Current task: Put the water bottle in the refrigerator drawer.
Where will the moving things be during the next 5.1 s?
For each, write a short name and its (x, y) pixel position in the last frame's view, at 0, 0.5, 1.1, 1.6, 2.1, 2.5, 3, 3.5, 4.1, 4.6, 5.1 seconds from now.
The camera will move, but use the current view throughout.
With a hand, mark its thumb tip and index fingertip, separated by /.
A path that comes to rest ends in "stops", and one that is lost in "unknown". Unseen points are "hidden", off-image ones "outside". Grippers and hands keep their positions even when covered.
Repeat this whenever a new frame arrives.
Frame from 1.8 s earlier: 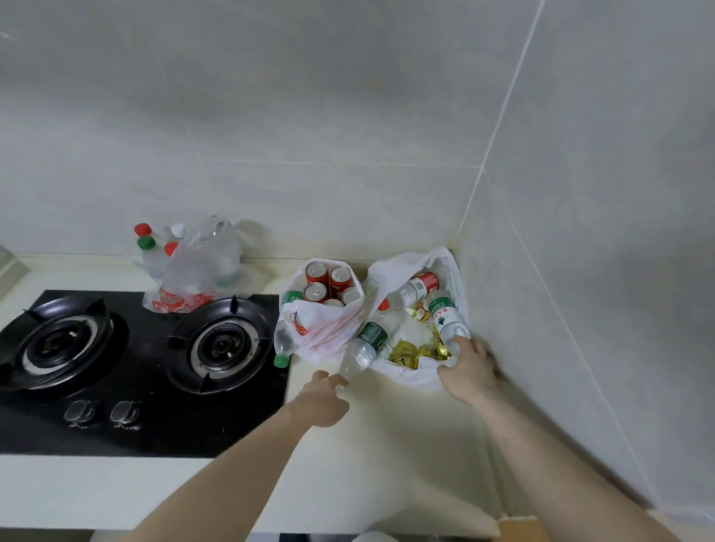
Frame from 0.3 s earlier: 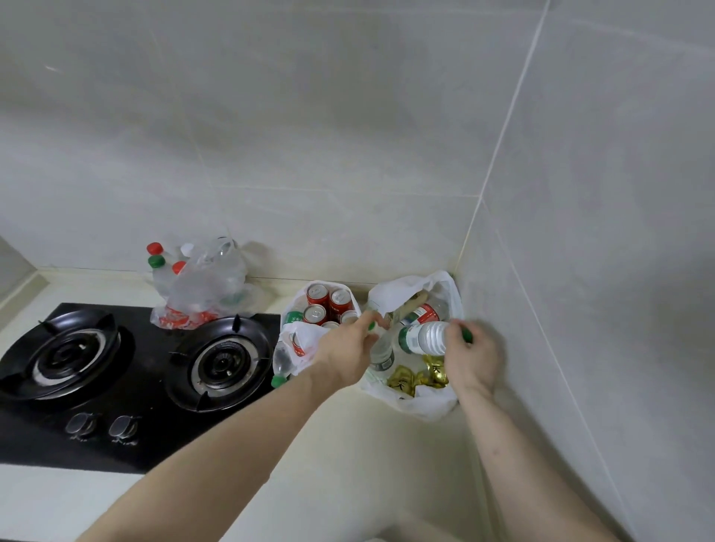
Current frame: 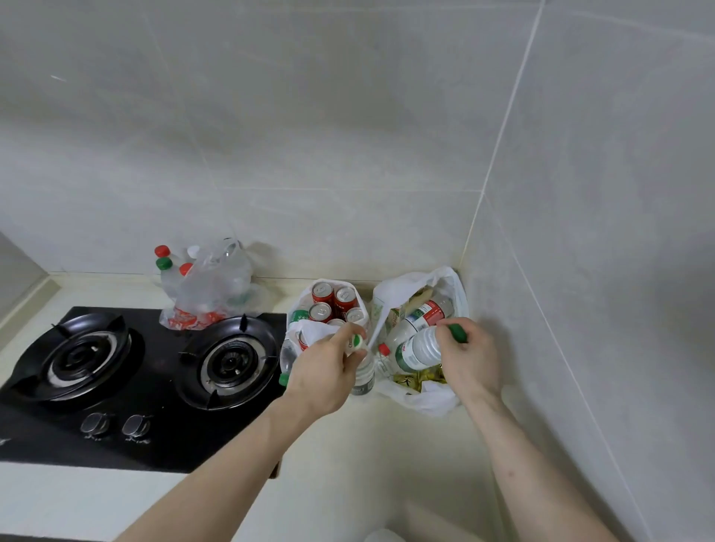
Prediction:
water bottle with white cap: (360, 367) (345, 421) (334, 436) outside outside hidden hidden hidden hidden hidden hidden
water bottle with green cap: (425, 349) (400, 422) (381, 450) outside hidden hidden hidden hidden hidden hidden hidden
left hand: (361, 347)/(361, 336) (346, 400)/(345, 388) (348, 416)/(344, 408) outside outside unknown
right hand: (442, 332)/(434, 330) (400, 389)/(397, 391) (390, 431)/(398, 430) outside unknown

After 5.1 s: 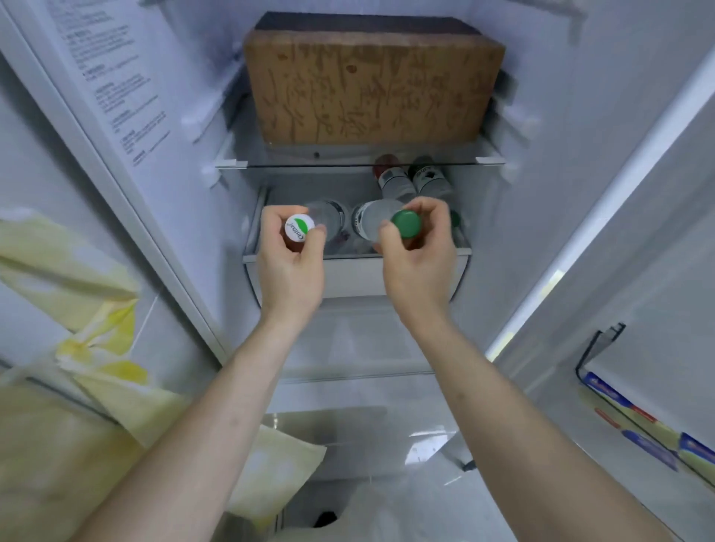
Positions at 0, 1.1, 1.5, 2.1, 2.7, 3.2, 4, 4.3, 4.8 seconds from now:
water bottle with white cap: (320, 220) (336, 187) (340, 185) (341, 189) (337, 194) (337, 194) hidden hidden hidden
water bottle with green cap: (380, 220) (369, 188) (373, 185) (373, 186) (369, 191) (369, 191) hidden hidden hidden
left hand: (318, 227)/(308, 216) (346, 211)/(332, 185) (356, 207)/(343, 186) (350, 216)/(331, 189) (340, 247)/(333, 222) (280, 495)/(266, 440) unknown
right hand: (387, 226)/(404, 215) (366, 217)/(387, 213) (373, 218)/(388, 211) (379, 233)/(388, 207) (374, 303)/(377, 267) (331, 409)/(319, 356) unknown

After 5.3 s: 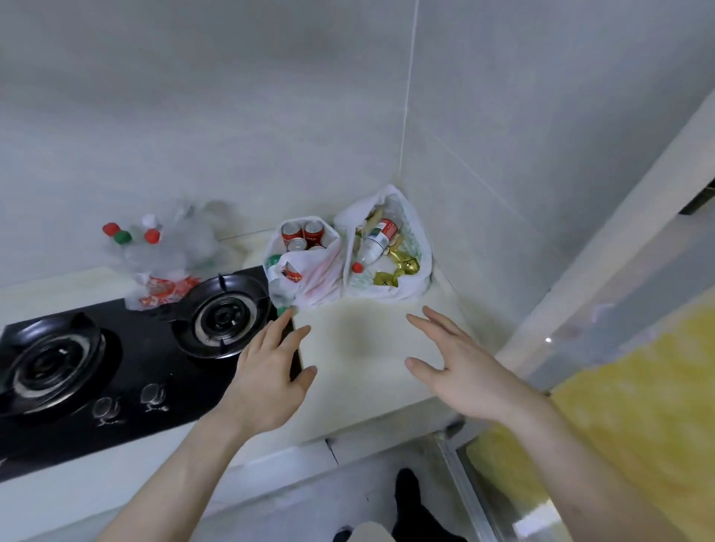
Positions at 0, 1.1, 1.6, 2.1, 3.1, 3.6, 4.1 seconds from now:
water bottle with green cap: (278, 284) (280, 281) (279, 285) (275, 275) (255, 231) (316, 274) (363, 355)
water bottle with red cap: (377, 242) (378, 237) (379, 245) (379, 247) (379, 243) (395, 277) (426, 387)
left hand: (314, 366)/(307, 321) (300, 314)/(288, 306) (293, 299)/(279, 313) (284, 287)/(278, 300) (251, 185)/(241, 193) (311, 235)/(305, 234) (383, 332)/(377, 326)
right hand: (406, 356)/(407, 309) (364, 265)/(359, 249) (352, 258)/(360, 265) (354, 256)/(358, 262) (385, 232)/(389, 237) (409, 238)/(406, 245) (439, 360)/(439, 356)

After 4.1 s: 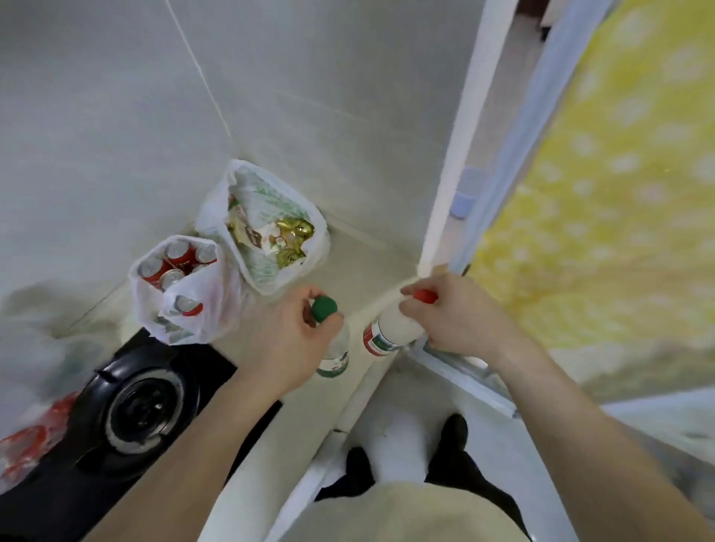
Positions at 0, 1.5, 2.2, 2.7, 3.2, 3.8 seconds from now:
water bottle with green cap: (331, 342) outside hidden hidden hidden hidden
left hand: (339, 309)/(330, 308) outside unknown

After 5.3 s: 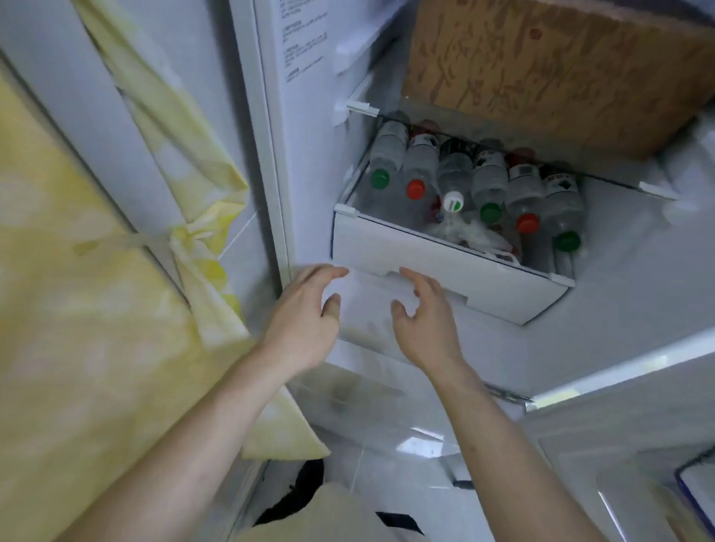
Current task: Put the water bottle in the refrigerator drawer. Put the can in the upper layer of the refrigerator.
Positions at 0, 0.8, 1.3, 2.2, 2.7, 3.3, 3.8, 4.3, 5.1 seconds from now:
left hand: (331, 295)/(344, 270) outside unknown
right hand: (398, 303)/(400, 270) outside unknown

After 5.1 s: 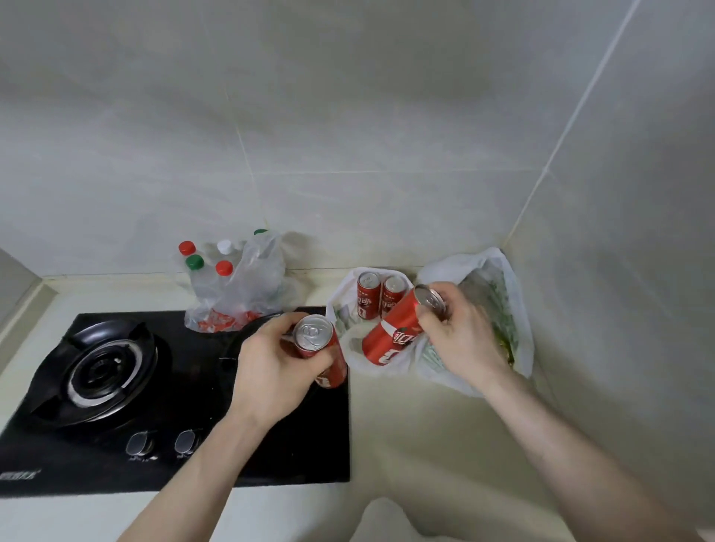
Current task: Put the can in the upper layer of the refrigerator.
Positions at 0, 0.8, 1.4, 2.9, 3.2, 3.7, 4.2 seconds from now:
red soda can: (321, 350) outside hidden hidden hidden hidden hidden
red soda can: (400, 326) outside hidden hidden hidden hidden hidden
left hand: (332, 354)/(322, 328) outside unknown
right hand: (419, 308)/(422, 294) outside unknown

